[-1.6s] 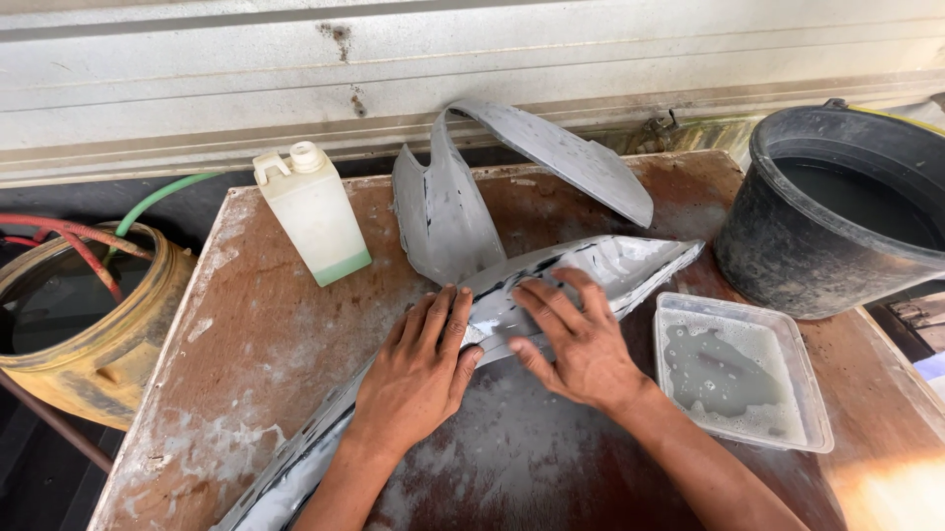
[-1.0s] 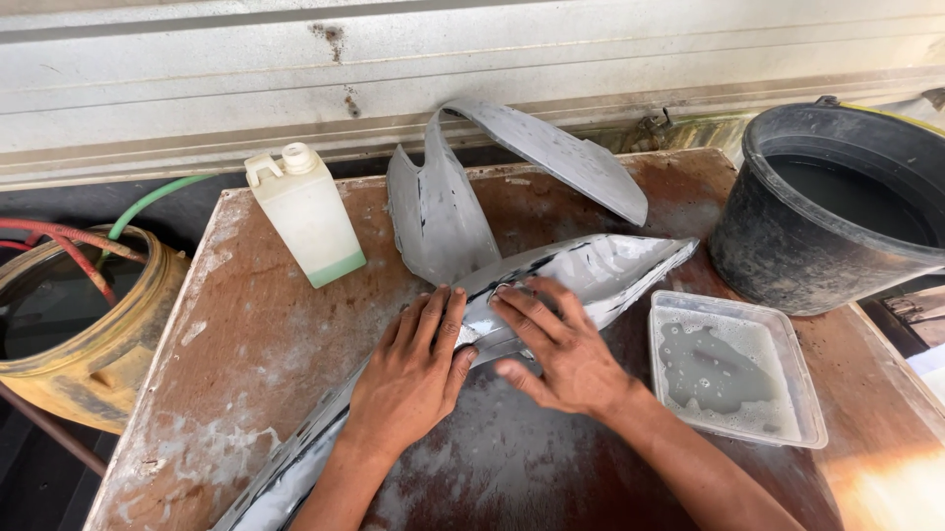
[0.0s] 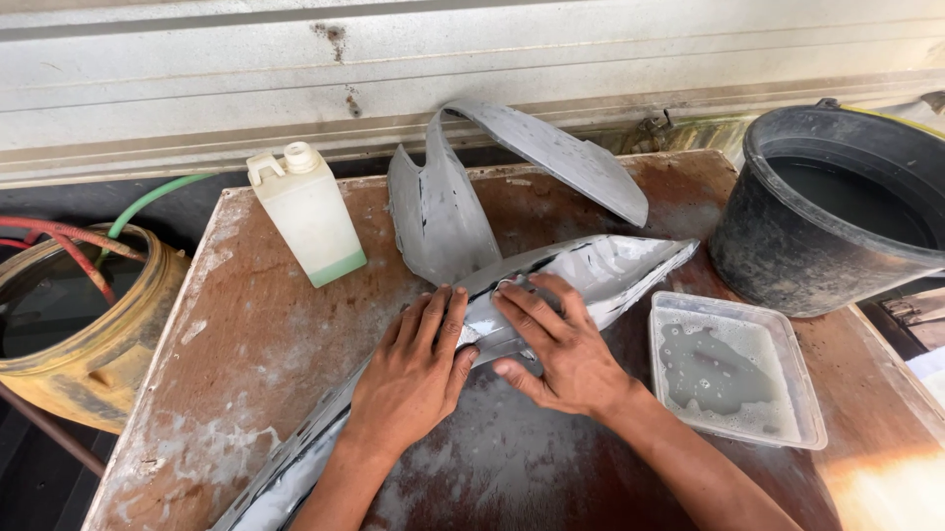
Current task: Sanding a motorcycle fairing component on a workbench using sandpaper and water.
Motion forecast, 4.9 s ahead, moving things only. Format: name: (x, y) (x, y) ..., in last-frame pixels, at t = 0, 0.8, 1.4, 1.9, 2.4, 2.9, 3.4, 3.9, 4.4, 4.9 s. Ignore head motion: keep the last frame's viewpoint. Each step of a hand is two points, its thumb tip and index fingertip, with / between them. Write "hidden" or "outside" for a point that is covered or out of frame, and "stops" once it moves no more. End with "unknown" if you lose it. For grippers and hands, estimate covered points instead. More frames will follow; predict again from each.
small folded piece of sandpaper: (506, 288) (528, 279) (513, 285) (533, 277) (523, 283) (521, 283) (539, 272) (501, 303) (512, 304) (533, 276)
right hand: (496, 361)/(498, 299) (515, 340)/(512, 287) (500, 356)/(506, 296) (517, 333)/(518, 283) (503, 351)/(510, 292) (508, 347)/(507, 290) (520, 337)/(526, 278) (490, 387)/(494, 312) (507, 369)/(501, 310) (522, 345)/(528, 280)

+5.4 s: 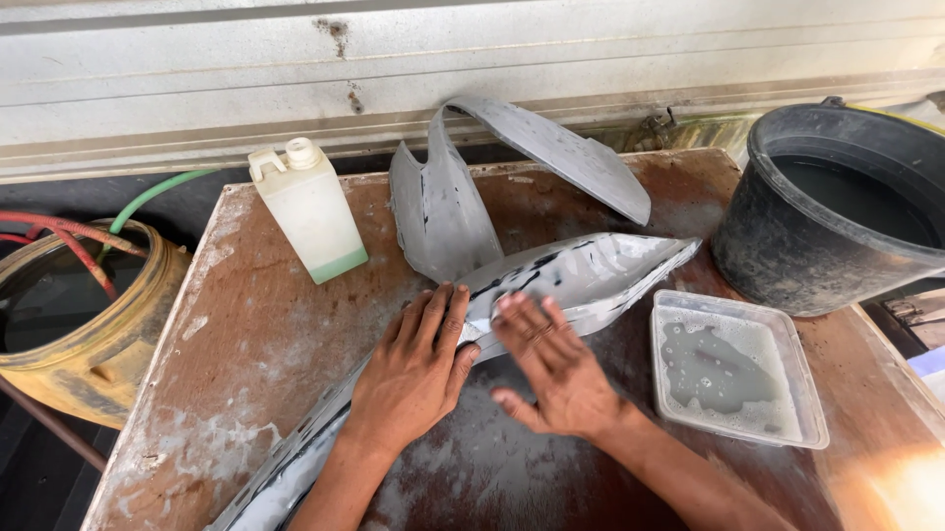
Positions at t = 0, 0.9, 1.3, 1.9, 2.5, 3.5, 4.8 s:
small folded piece of sandpaper: (501, 310) (498, 309) (500, 298) (525, 277) (509, 305) (510, 296) (539, 260)
right hand: (494, 392)/(494, 319) (500, 385)/(491, 322) (496, 383)/(494, 310) (512, 362)/(520, 284) (503, 385)/(504, 314) (490, 388)/(496, 310) (521, 331)/(540, 263)

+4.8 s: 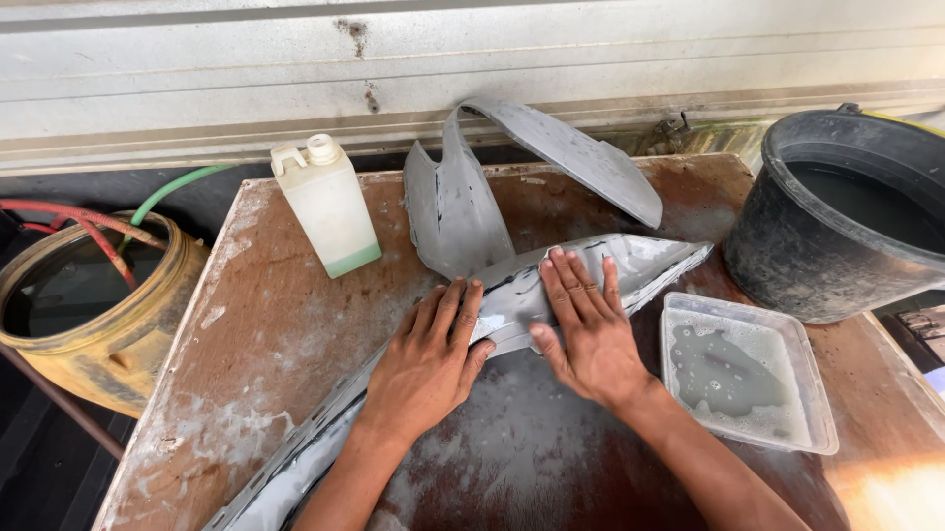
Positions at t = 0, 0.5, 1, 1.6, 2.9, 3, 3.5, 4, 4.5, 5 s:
small folded piece of sandpaper: (551, 260) (508, 293) (513, 288) (523, 280) (529, 277) (553, 262) (517, 296) (516, 298) (553, 277) (547, 282)
right hand: (532, 329)/(551, 262) (502, 389)/(502, 303) (513, 371)/(507, 299) (514, 374)/(516, 292) (523, 355)/(520, 288) (538, 331)/(548, 267) (509, 372)/(510, 308) (506, 367)/(507, 304) (534, 327)/(545, 279) (527, 349)/(531, 289)

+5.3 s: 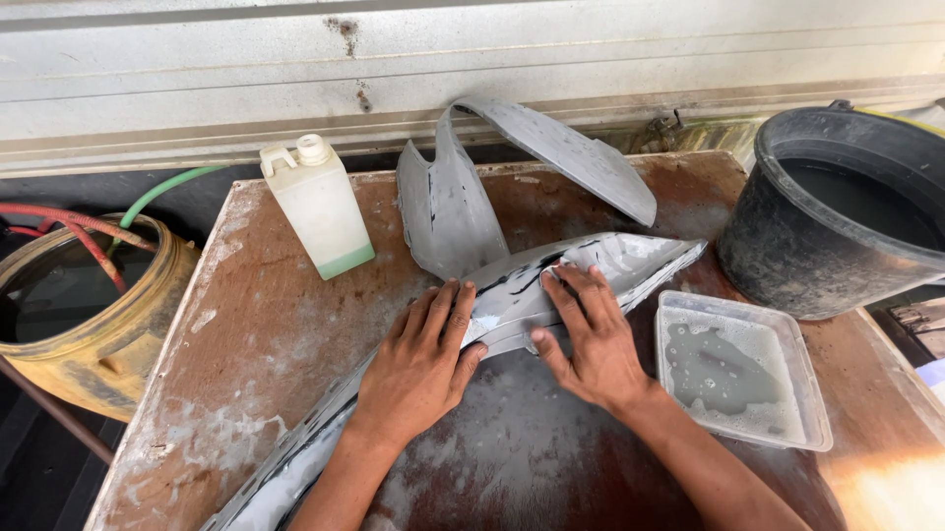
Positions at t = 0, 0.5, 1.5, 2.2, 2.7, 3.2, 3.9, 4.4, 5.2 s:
small folded piece of sandpaper: (554, 271) (522, 299) (555, 297) (509, 317) (538, 304) (555, 298) (521, 312) stops
right hand: (534, 330)/(548, 274) (506, 372)/(509, 303) (572, 316)/(541, 300) (532, 351)/(501, 325) (552, 337)/(529, 310) (557, 320)/(552, 304) (526, 344)/(513, 319) (546, 337)/(522, 314) (552, 347)/(515, 316)

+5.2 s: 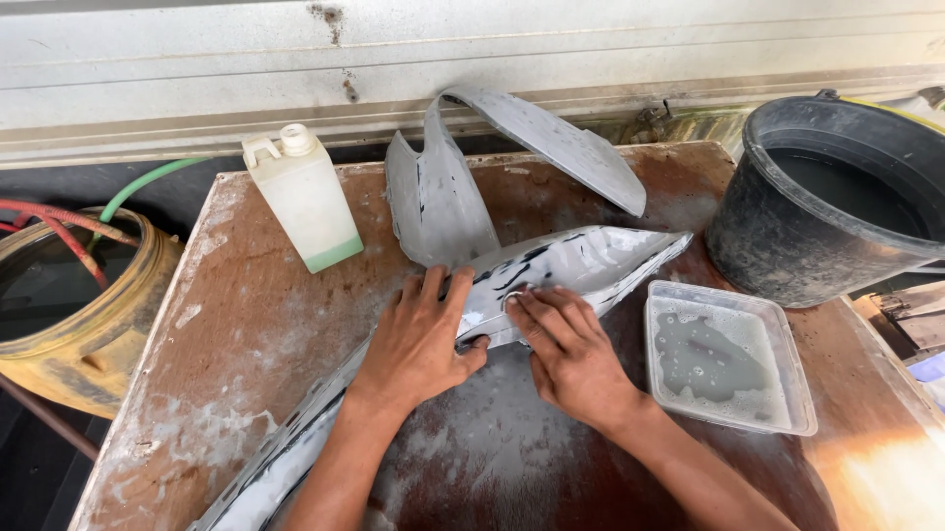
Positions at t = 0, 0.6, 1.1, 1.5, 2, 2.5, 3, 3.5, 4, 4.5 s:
small folded piece of sandpaper: (515, 296) (543, 292) (558, 286) (553, 289) (553, 287) (529, 292) (506, 300) (499, 304) (492, 305) (509, 298)
right hand: (540, 335)/(504, 304) (565, 326)/(532, 299) (582, 312)/(555, 288) (580, 315)/(549, 292) (572, 316)/(546, 292) (547, 332)/(514, 303) (534, 342)/(496, 309) (524, 341)/(489, 312) (528, 341)/(488, 311) (542, 332)/(500, 306)

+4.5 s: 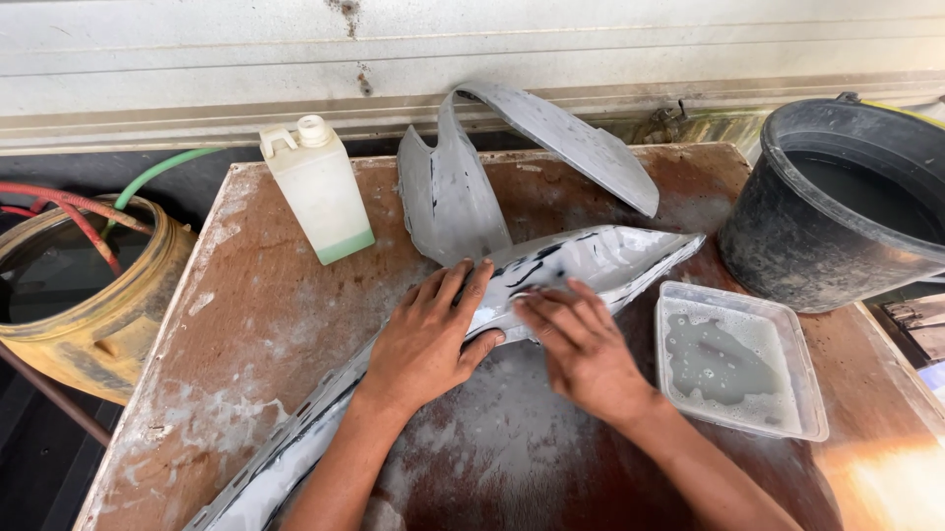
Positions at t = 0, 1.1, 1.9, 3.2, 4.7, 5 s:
small folded piece of sandpaper: (523, 298) (558, 286) (566, 285) (552, 289) (558, 283) (525, 296)
right hand: (555, 333)/(514, 306) (584, 315)/(550, 289) (591, 311)/(562, 287) (577, 327)/(540, 292) (584, 324)/(552, 285) (557, 336)/(510, 300)

